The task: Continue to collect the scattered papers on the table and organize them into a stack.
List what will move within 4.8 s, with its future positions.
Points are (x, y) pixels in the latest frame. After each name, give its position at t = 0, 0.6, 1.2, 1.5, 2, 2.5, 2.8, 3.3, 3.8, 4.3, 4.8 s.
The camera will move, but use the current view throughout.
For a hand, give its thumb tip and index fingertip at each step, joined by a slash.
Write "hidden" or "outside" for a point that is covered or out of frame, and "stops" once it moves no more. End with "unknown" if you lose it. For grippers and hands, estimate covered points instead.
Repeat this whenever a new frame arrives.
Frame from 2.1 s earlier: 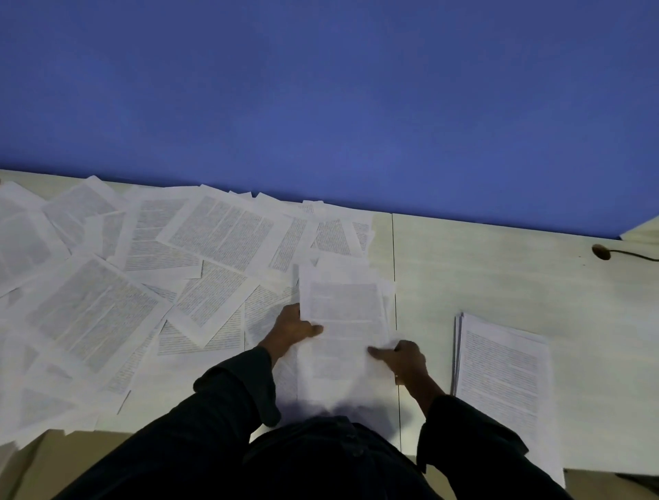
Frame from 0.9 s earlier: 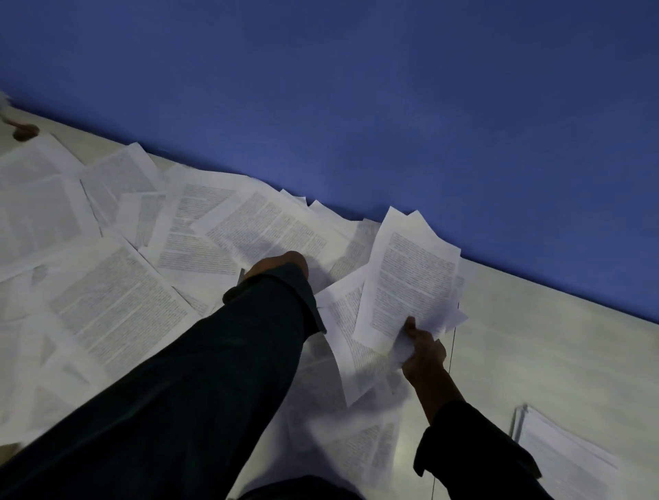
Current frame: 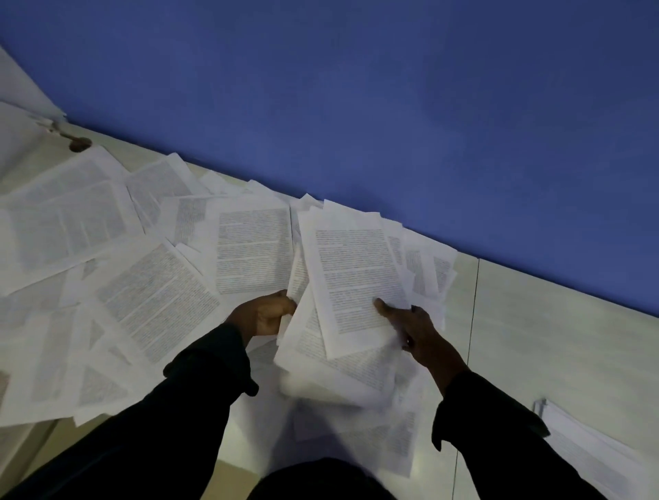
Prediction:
bundle of printed papers: (348, 299) (298, 292) (280, 302) (286, 308) (308, 327) (359, 344) (405, 350) (417, 370) (402, 373) (414, 365) (398, 346)
left hand: (311, 321)/(321, 306) (172, 309)/(92, 339) (212, 267)/(202, 278) (251, 313)/(253, 290) (246, 292)/(238, 299) (282, 292)/(236, 281) (304, 280)/(269, 277) (368, 219)/(365, 222) (354, 291)/(341, 302) (389, 352)/(402, 326) (375, 314)/(376, 299)
right hand: (372, 302)/(384, 302) (317, 308)/(325, 294) (303, 328)/(309, 310) (311, 323)/(317, 311) (329, 325)/(332, 313) (386, 345)/(396, 343) (424, 356)/(425, 360) (442, 381)/(437, 363) (438, 368)/(433, 354) (452, 345)/(428, 338) (428, 368)/(421, 347)

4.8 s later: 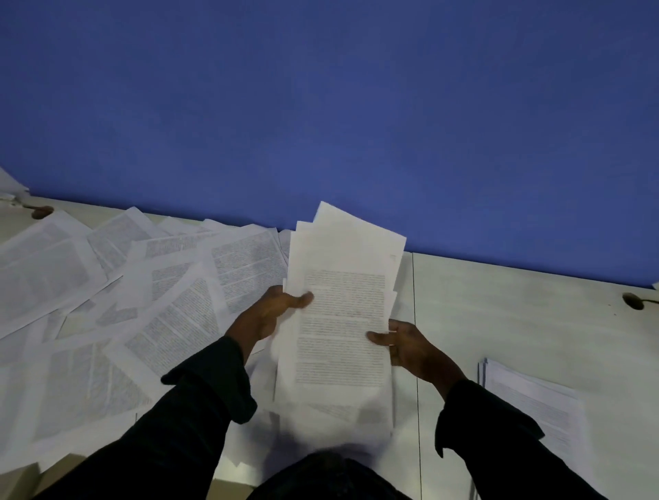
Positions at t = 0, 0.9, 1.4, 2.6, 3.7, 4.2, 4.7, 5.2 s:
bundle of printed papers: (340, 325) (343, 346) (338, 362) (337, 365) (324, 333) (336, 321) (334, 344) (332, 310)
left hand: (315, 299)/(317, 290) (315, 364)/(326, 336) (325, 353)/(326, 321) (309, 381)/(312, 367) (312, 340)/(310, 322) (317, 324)/(319, 305) (321, 326)/(322, 295) (268, 318)/(271, 306)
right hand: (366, 337)/(362, 323) (360, 363)/(354, 340) (355, 340)/(356, 316) (405, 250)/(401, 246) (362, 328)/(391, 334) (348, 334)/(352, 313) (365, 290)/(362, 266) (390, 332)/(388, 309)

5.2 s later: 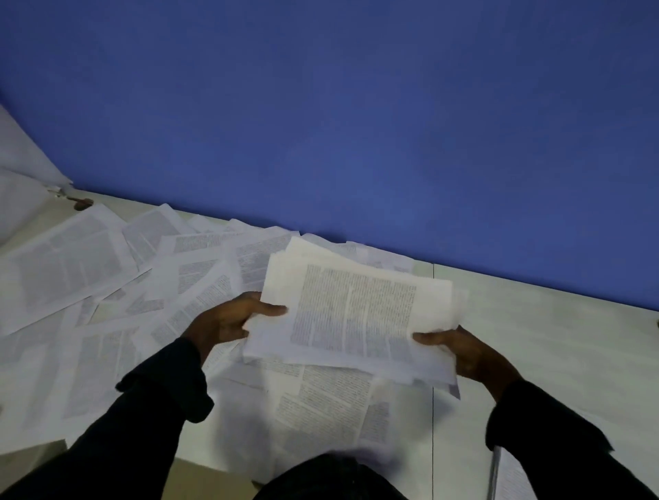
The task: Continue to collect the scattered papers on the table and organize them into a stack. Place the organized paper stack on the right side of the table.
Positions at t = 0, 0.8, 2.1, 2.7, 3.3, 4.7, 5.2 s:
bundle of printed papers: (353, 314) (367, 318) (357, 335) (419, 339) (572, 446) (554, 481) (554, 481)
bundle of printed papers: hidden hidden hidden hidden hidden (310, 415) (304, 402)
left hand: (291, 317)/(293, 307) (310, 305)/(310, 297) (344, 304)/(343, 287) (366, 325)/(365, 310) (529, 397)/(519, 388) (245, 401)/(213, 406) (250, 386)/(205, 396)
right hand: (410, 341)/(408, 317) (405, 336)/(407, 316) (386, 324)/(383, 305) (479, 348)/(482, 337) outside (315, 385)/(378, 391) (312, 368)/(346, 383)

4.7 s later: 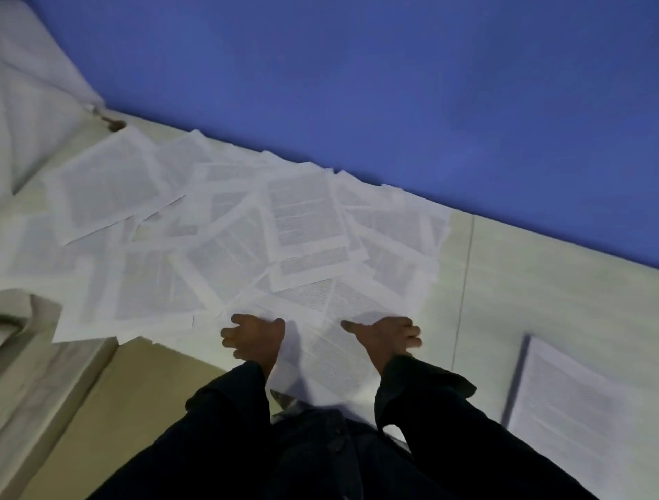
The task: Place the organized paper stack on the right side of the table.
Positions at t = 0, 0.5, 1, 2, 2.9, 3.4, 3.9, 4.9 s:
bundle of printed papers: (335, 345) (330, 333) (335, 325) (432, 321) (376, 335) (358, 359) (354, 346) (351, 347)
loose printed sheet: hidden hidden (391, 227) (444, 220) (402, 227) stops
left hand: (274, 326)/(245, 327) (280, 314)/(238, 318) (309, 302)/(295, 309) (392, 263)/(388, 286) (321, 298)/(322, 295) (308, 342)/(311, 330) (280, 300)/(280, 296) (284, 316)/(285, 303)
right hand: (341, 319)/(402, 331) (340, 303)/(370, 321) (350, 308)/(362, 302) (452, 343)/(448, 331) (389, 368)/(396, 378) (387, 397)/(389, 405) (414, 382)/(410, 389) (393, 346)/(428, 359)

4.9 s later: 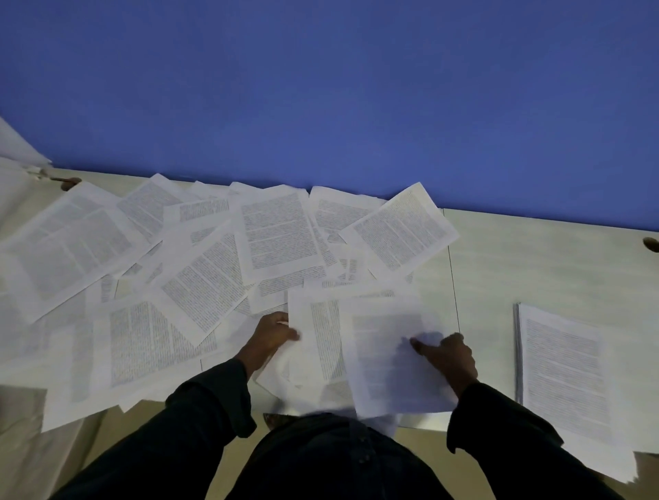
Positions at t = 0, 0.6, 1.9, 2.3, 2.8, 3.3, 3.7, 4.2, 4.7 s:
bundle of printed papers: (371, 353) (374, 340) (380, 328) (359, 338) (356, 334) (342, 310) (300, 282) (284, 252) (289, 265)
left hand: (299, 339)/(298, 326) (329, 360)/(322, 349) (345, 296)/(346, 288) (318, 340)/(309, 338) (342, 337)/(306, 328) (328, 322)/(330, 305) (275, 278)/(269, 279) (266, 243)/(251, 246) (269, 270)/(267, 258)
right hand: (410, 342)/(442, 347) (390, 364)/(399, 372) (392, 365)/(415, 372) (415, 347)/(425, 364) (354, 350)/(396, 345) (364, 319)/(375, 328) (329, 285)/(333, 287) (294, 243)/(306, 245) (300, 248)/(334, 242)

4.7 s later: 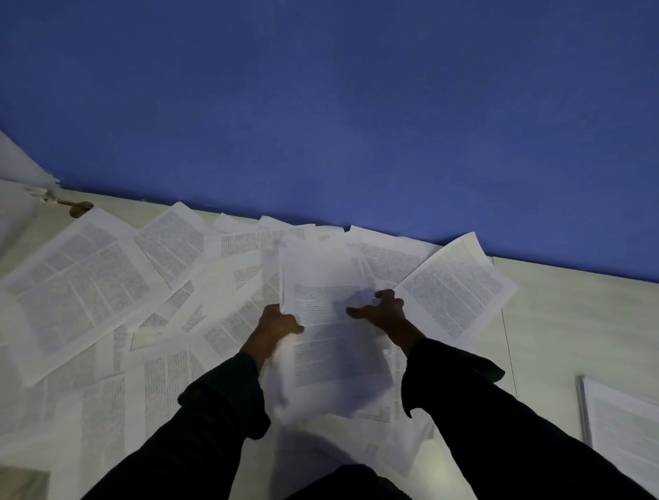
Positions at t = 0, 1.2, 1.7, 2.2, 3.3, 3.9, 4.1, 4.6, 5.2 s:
bundle of printed papers: (329, 325) (331, 317) (366, 354) (374, 354) (378, 414) (385, 396) (390, 403) (389, 411) (385, 398)
left hand: (309, 332)/(304, 313) (311, 318)/(306, 310) (270, 306)/(277, 301) (319, 348)/(322, 330) (361, 389)/(373, 343) (370, 357)/(372, 332) (380, 377)/(375, 346) (379, 379)/(370, 347) (375, 390)/(366, 367)
right hand: (344, 308)/(378, 296) (396, 377)/(387, 364) (419, 401)/(411, 374) (410, 402)/(402, 370) (420, 387)/(404, 358) (437, 352)/(432, 328) (415, 373)/(413, 348) (411, 384)/(415, 353) (420, 427)/(422, 414)

